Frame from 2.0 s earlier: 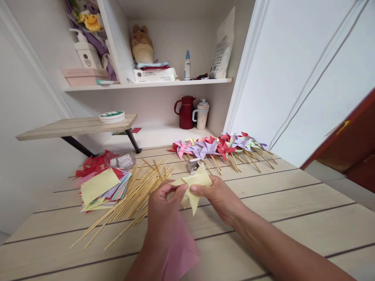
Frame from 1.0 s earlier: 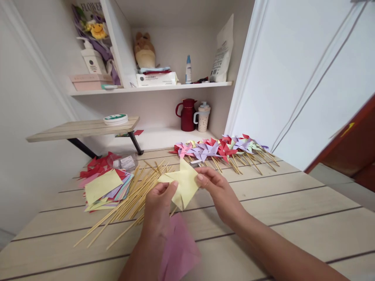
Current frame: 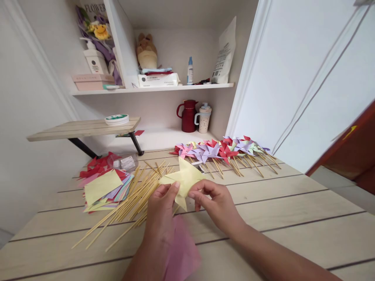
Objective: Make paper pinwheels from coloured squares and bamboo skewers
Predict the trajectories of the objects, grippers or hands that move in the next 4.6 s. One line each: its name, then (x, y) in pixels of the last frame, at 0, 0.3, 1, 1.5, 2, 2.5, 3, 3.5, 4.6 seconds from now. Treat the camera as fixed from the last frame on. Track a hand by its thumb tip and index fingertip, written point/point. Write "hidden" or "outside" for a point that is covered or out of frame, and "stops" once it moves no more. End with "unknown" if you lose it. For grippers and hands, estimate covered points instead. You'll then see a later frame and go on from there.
yellow paper pinwheel: (184, 181) (186, 180) (188, 179) (187, 181) (192, 186) (194, 190) (198, 181) (195, 186) (193, 188)
left hand: (183, 184)/(180, 184) (185, 186)/(181, 187) (187, 185)/(183, 185) (185, 184)/(182, 185) (182, 187)/(185, 186) (191, 190)/(196, 192) (190, 184)/(180, 171) (196, 188)/(188, 177) (193, 189)/(190, 188)
right hand: (188, 192)/(192, 199) (190, 187)/(195, 195) (193, 185)/(199, 194) (191, 186)/(197, 195) (196, 185)/(195, 169) (199, 185)/(197, 190) (201, 177)/(205, 184) (197, 184)/(200, 189) (194, 186)/(197, 191)

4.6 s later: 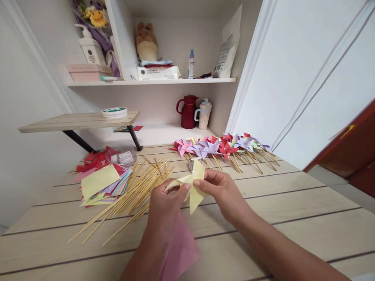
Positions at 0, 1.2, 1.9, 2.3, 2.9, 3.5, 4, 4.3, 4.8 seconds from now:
yellow paper pinwheel: (193, 183) (172, 177) (183, 179) (176, 177) (181, 180) (184, 181) (182, 179) (182, 179) (186, 177)
left hand: (193, 184)/(190, 183) (172, 174)/(174, 172) (183, 178)/(178, 171) (177, 175)/(176, 170) (180, 178)/(178, 166) (183, 178)/(185, 172) (181, 178)/(180, 172) (181, 177)/(181, 176) (183, 179)/(181, 176)
right hand: (194, 181)/(197, 186) (198, 185)/(185, 184) (193, 188)/(192, 191) (198, 186)/(192, 190) (196, 187)/(186, 174) (194, 192)/(192, 194) (197, 185)/(189, 182) (193, 185)/(195, 188) (193, 184)/(193, 187)

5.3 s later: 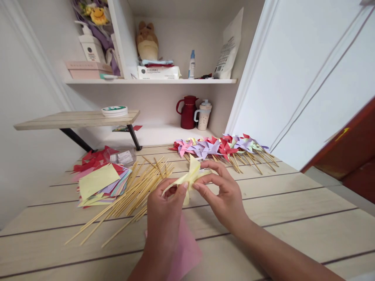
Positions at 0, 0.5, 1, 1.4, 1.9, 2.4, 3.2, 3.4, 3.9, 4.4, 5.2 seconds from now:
yellow paper pinwheel: (191, 177) (191, 178) (192, 177) (192, 177) (187, 179) (189, 178) (189, 179) (192, 181) (196, 182) (199, 177) (198, 179)
left hand: (189, 181)/(187, 181) (191, 183)/(189, 182) (193, 183)/(192, 182) (193, 183)/(191, 180) (187, 179)/(181, 173) (188, 179)/(183, 176) (190, 181)/(183, 174) (195, 183)/(188, 177) (196, 183)/(191, 180) (197, 182)/(192, 175) (201, 186)/(197, 180)
right hand: (197, 182)/(198, 186) (197, 183)/(198, 186) (198, 182)/(200, 187) (197, 183)/(198, 187) (209, 177)/(204, 166) (210, 171)/(206, 154) (195, 188)/(190, 165) (195, 188)/(191, 179) (197, 183)/(200, 187) (201, 179)/(199, 178) (199, 181)/(200, 183)

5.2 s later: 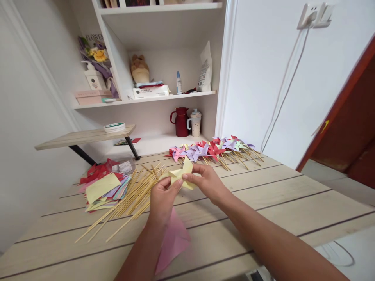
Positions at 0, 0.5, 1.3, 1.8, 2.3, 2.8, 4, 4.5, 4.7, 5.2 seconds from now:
yellow paper pinwheel: (183, 175) (182, 175) (185, 175) (184, 174) (182, 176) (181, 175) (168, 174) (160, 173) (157, 173) (151, 173)
left hand: (184, 179)/(183, 176) (184, 180)/(183, 177) (184, 179)/(182, 177) (182, 178)/(181, 177) (181, 178)/(180, 175) (181, 177)/(180, 174) (168, 175)/(165, 176) (162, 176)/(157, 176) (160, 177)/(156, 178) (154, 178)/(149, 179)
right hand: (183, 176)/(185, 179) (183, 173)/(188, 180) (182, 176)/(182, 175) (182, 175)/(182, 175) (181, 176)/(181, 176) (180, 175)/(181, 176) (204, 152)/(198, 155) (220, 143)/(215, 147) (212, 143)/(207, 149) (213, 157)/(213, 164)

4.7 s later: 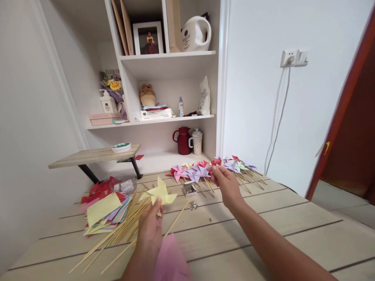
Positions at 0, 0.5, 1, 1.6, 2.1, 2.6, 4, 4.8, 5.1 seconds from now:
yellow paper pinwheel: (159, 194) (153, 195) (149, 193) (161, 192) (178, 200) (181, 202) (174, 198) (175, 196) (180, 198)
left hand: (162, 199)/(157, 200) (156, 200)/(151, 200) (154, 198)/(150, 199) (162, 198)/(158, 198) (178, 203)/(175, 201) (181, 206)/(179, 204) (173, 200)/(172, 197) (173, 200)/(173, 197) (177, 202)/(177, 201)
right hand: (212, 166)/(208, 172) (214, 180)/(214, 187) (222, 180)/(220, 188) (211, 205)/(209, 205) (215, 220)/(211, 217) (214, 223)/(211, 218) (181, 203)/(183, 208) (181, 207)/(182, 209) (183, 205)/(184, 208)

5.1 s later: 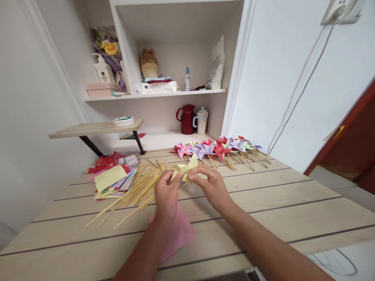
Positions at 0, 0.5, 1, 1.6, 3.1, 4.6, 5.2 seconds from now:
yellow paper pinwheel: (185, 169) (188, 169) (188, 170) (190, 171) (191, 170) (193, 181) (194, 188)
left hand: (183, 173)/(182, 173) (185, 175)/(184, 177) (185, 176)/(181, 177) (186, 176)/(182, 178) (186, 173)/(181, 171) (188, 179)/(191, 177) (185, 183)/(194, 178)
right hand: (189, 176)/(190, 179) (190, 176)/(191, 178) (192, 175)/(193, 178) (193, 174)/(193, 177) (191, 173)/(191, 171) (199, 178)/(196, 179) (201, 179)/(198, 181)

